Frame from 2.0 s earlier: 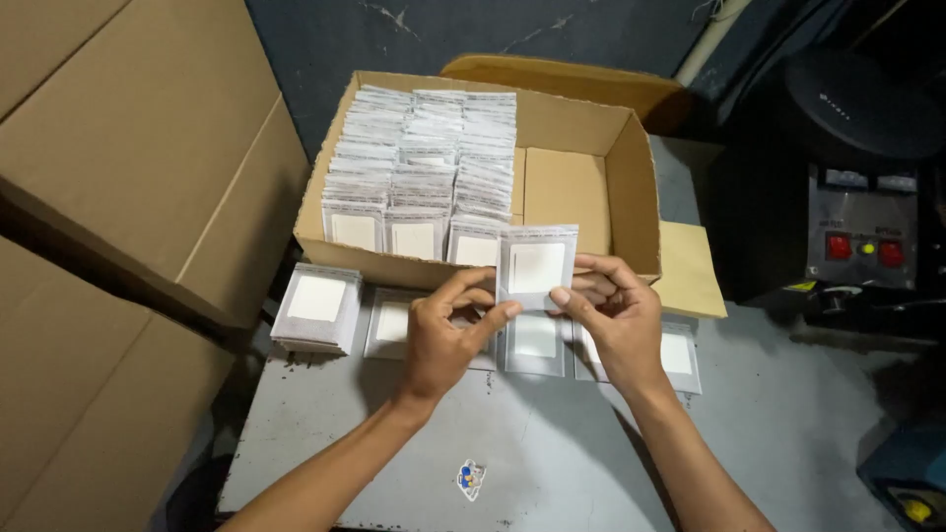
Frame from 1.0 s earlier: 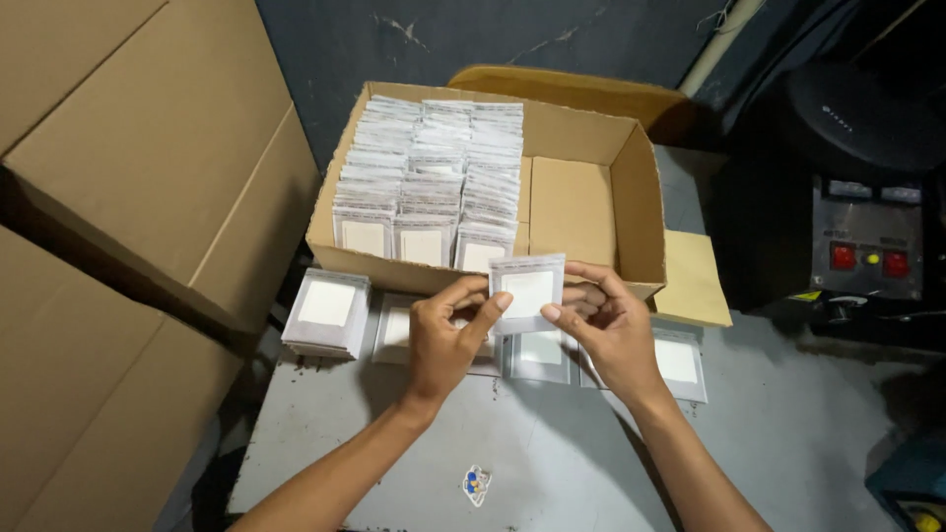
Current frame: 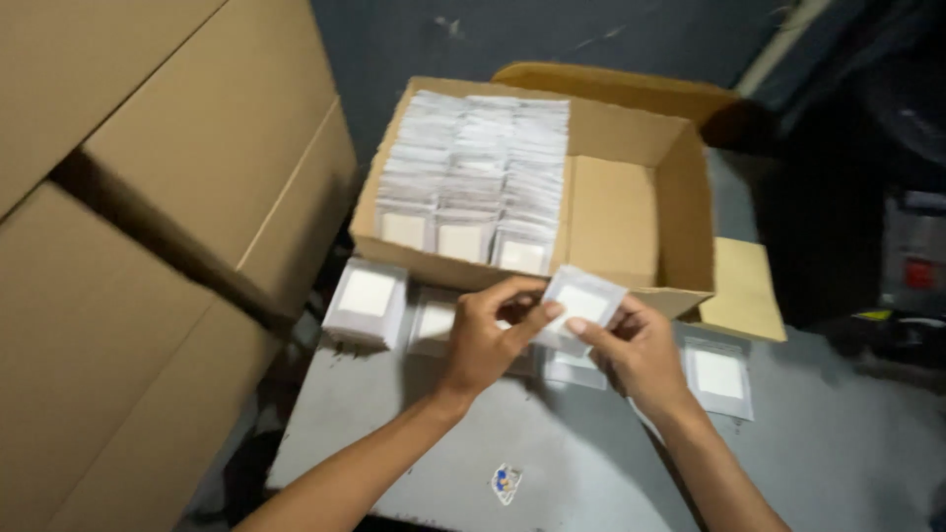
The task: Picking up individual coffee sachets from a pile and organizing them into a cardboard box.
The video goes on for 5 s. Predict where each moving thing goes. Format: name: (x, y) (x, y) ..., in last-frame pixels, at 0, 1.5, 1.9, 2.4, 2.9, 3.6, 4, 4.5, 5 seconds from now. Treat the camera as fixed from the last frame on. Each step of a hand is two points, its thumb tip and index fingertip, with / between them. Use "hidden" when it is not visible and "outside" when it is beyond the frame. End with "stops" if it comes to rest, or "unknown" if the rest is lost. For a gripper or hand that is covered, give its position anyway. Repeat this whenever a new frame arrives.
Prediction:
white sachet in translucent wrapper: (581, 309) (584, 285) (575, 281) (577, 292) (574, 292) stops
left hand: (558, 306)/(551, 295) (546, 295)/(541, 304) (546, 292)/(540, 287) (554, 298)/(543, 303) (552, 300)/(539, 310) (550, 292)/(538, 305) (545, 284)/(542, 292) (548, 299)/(546, 283) (536, 305)/(538, 298)
right hand: (571, 331)/(584, 322) (574, 324)/(597, 275) (588, 310)/(606, 274) (590, 308)/(608, 274) (593, 303)/(610, 272) (598, 305)/(620, 272) (599, 306)/(613, 274) (592, 316)/(612, 277) (598, 308)/(601, 290)

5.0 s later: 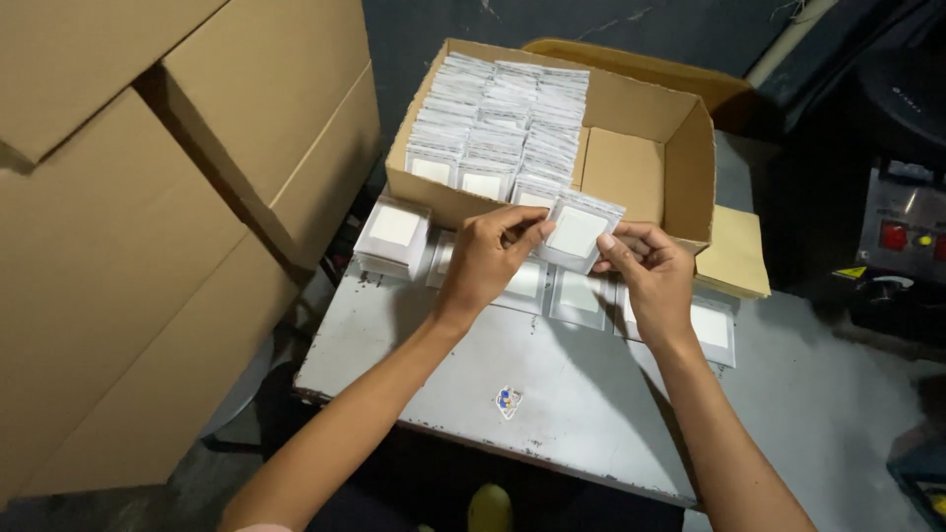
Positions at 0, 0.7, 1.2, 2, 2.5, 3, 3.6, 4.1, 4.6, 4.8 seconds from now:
white sachet in translucent wrapper: (578, 231) (434, 221) (382, 226) (381, 227) (381, 225) (377, 223) (402, 213) stops
white sachet in translucent wrapper: (430, 171) (430, 171) (430, 171) (430, 171) (430, 171) (430, 171) (430, 171) (430, 171) (429, 163) (438, 126)
left hand: (550, 223)/(552, 218) (401, 218)/(398, 195) (348, 225)/(354, 214) (345, 219)/(352, 207) (344, 219)/(350, 209) (351, 205)/(359, 196) (409, 148)/(427, 120) (400, 146)/(416, 114) (386, 147)/(391, 126) (398, 148)/(390, 123)
right hand: (604, 237)/(607, 224) (463, 237)/(485, 202) (402, 235)/(428, 211) (405, 236)/(427, 221) (409, 241)/(424, 223) (418, 236)/(430, 220) (476, 180)/(464, 151) (441, 172)/(447, 148) (438, 150)/(436, 142) (460, 111)/(470, 92)

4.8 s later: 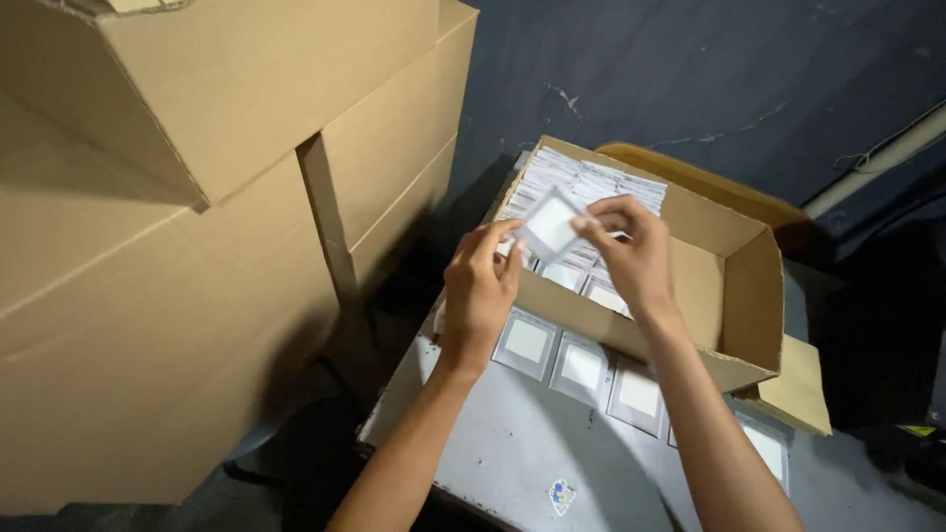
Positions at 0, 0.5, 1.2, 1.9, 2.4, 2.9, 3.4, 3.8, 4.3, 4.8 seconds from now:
white sachet in translucent wrapper: (551, 226) (607, 349) (623, 364) (627, 367) (626, 380) (627, 376) (619, 354) (617, 354) (618, 366) (610, 357)
left hand: (519, 243)/(518, 222) (619, 337)/(617, 326) (641, 337)/(626, 348) (646, 354)/(630, 349) (648, 349)/(639, 358) (638, 381)/(612, 370) (641, 347)/(618, 349) (643, 344)/(612, 348) (636, 335)/(628, 342) (627, 326)/(623, 323)
right hand: (577, 219)/(589, 204) (625, 353)/(636, 326) (653, 358)/(653, 356) (660, 355)/(658, 348) (652, 357)/(650, 354) (655, 351)/(652, 351) (656, 361)/(655, 362) (653, 356)/(650, 347) (643, 367)/(641, 368) (642, 356)/(638, 354)

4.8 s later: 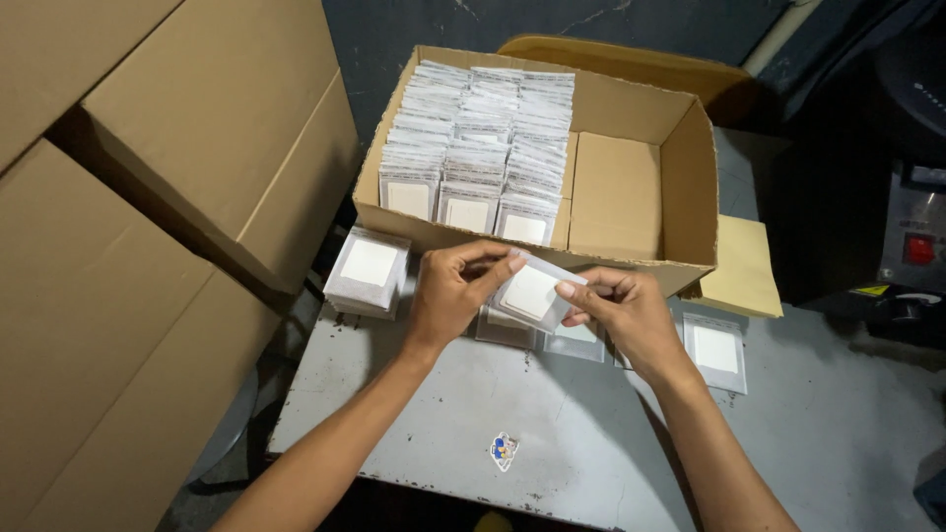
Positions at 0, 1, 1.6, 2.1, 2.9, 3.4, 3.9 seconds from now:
white sachet in translucent wrapper: (534, 293) (534, 277) (546, 285) (548, 281) (551, 284) (559, 282) (561, 257)
left hand: (523, 261)/(523, 257) (524, 272)/(514, 262) (527, 274)/(515, 227) (529, 282)/(516, 231) (533, 284)/(518, 242) (538, 291)/(522, 242) (536, 291)/(512, 241)
right hand: (556, 288)/(556, 286) (552, 306)/(554, 273) (552, 304)/(554, 280) (551, 290)/(552, 271) (561, 290)/(561, 286) (575, 281)/(577, 279) (555, 295)/(562, 263)

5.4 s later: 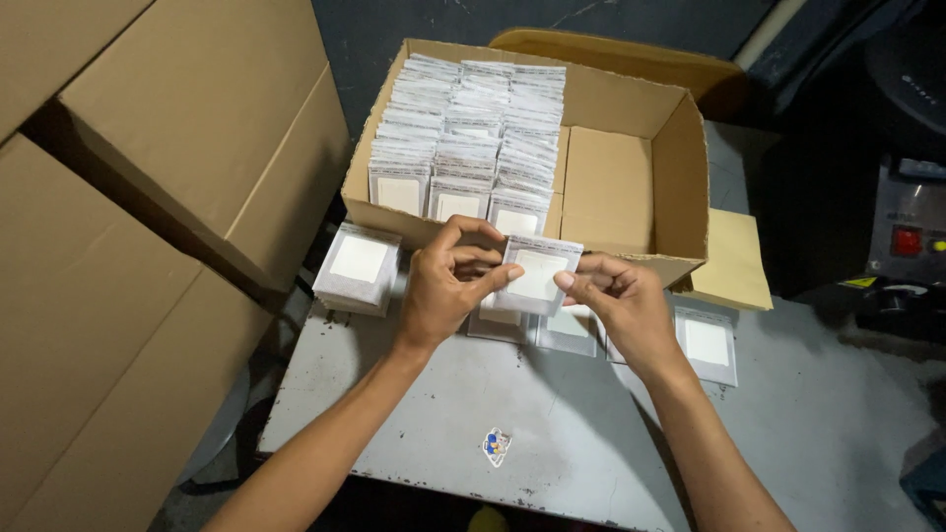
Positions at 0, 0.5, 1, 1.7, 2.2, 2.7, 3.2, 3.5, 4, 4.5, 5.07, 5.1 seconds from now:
white sachet in translucent wrapper: (538, 275) (539, 288) (535, 300) (546, 275) (545, 257) (548, 256) (538, 273) (546, 271) (555, 301) (544, 285) (555, 252) (554, 252)
left hand: (522, 272)/(498, 240) (522, 278)/(498, 240) (524, 280)/(504, 248) (529, 288)/(509, 239) (529, 290)/(497, 238) (514, 267)/(496, 243) (510, 259)/(489, 244) (526, 284)/(497, 242) (535, 294)/(520, 277) (489, 234)/(533, 271) (544, 296)/(529, 257) (545, 298)/(530, 260)
right hand: (554, 281)/(554, 262) (552, 296)/(557, 287) (547, 301)/(552, 289) (555, 287)/(559, 260) (549, 300)/(555, 259) (575, 266)/(560, 269) (557, 286)/(553, 279) (554, 288)/(556, 280) (557, 303)/(556, 246) (575, 282)/(591, 237) (567, 283)/(586, 229) (568, 281)/(586, 228)

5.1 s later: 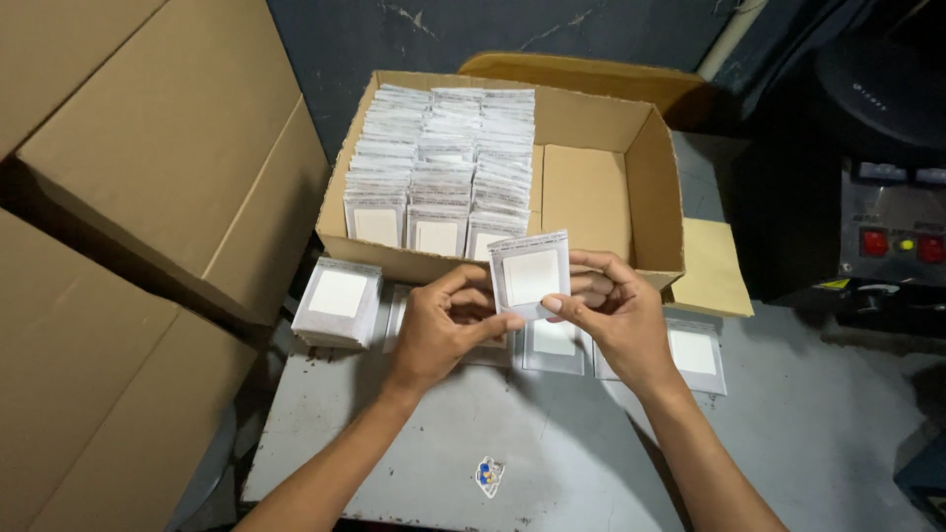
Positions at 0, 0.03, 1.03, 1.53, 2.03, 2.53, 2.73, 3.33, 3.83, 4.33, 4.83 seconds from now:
white sachet in translucent wrapper: (531, 276) (530, 276) (530, 320) (524, 328) (518, 317) (525, 280) (524, 280) (530, 275) (507, 289) (425, 339) (414, 323)
left hand: (522, 323)/(505, 284) (523, 324)/(506, 286) (507, 302)/(508, 302) (500, 295)/(505, 307) (492, 287)/(499, 293) (510, 317)/(489, 291) (505, 318)/(490, 291) (482, 299)/(485, 270) (394, 303)/(396, 292) (387, 417)/(370, 375) (412, 407)/(375, 349)
right hand: (546, 306)/(561, 251) (546, 305)/(561, 250) (550, 303)/(552, 299) (544, 304)/(540, 303) (530, 323)/(532, 318) (524, 319)/(532, 290) (543, 292)/(544, 274) (548, 293)/(557, 267) (525, 312)/(536, 286) (447, 348)/(459, 316) (429, 331)/(439, 314)

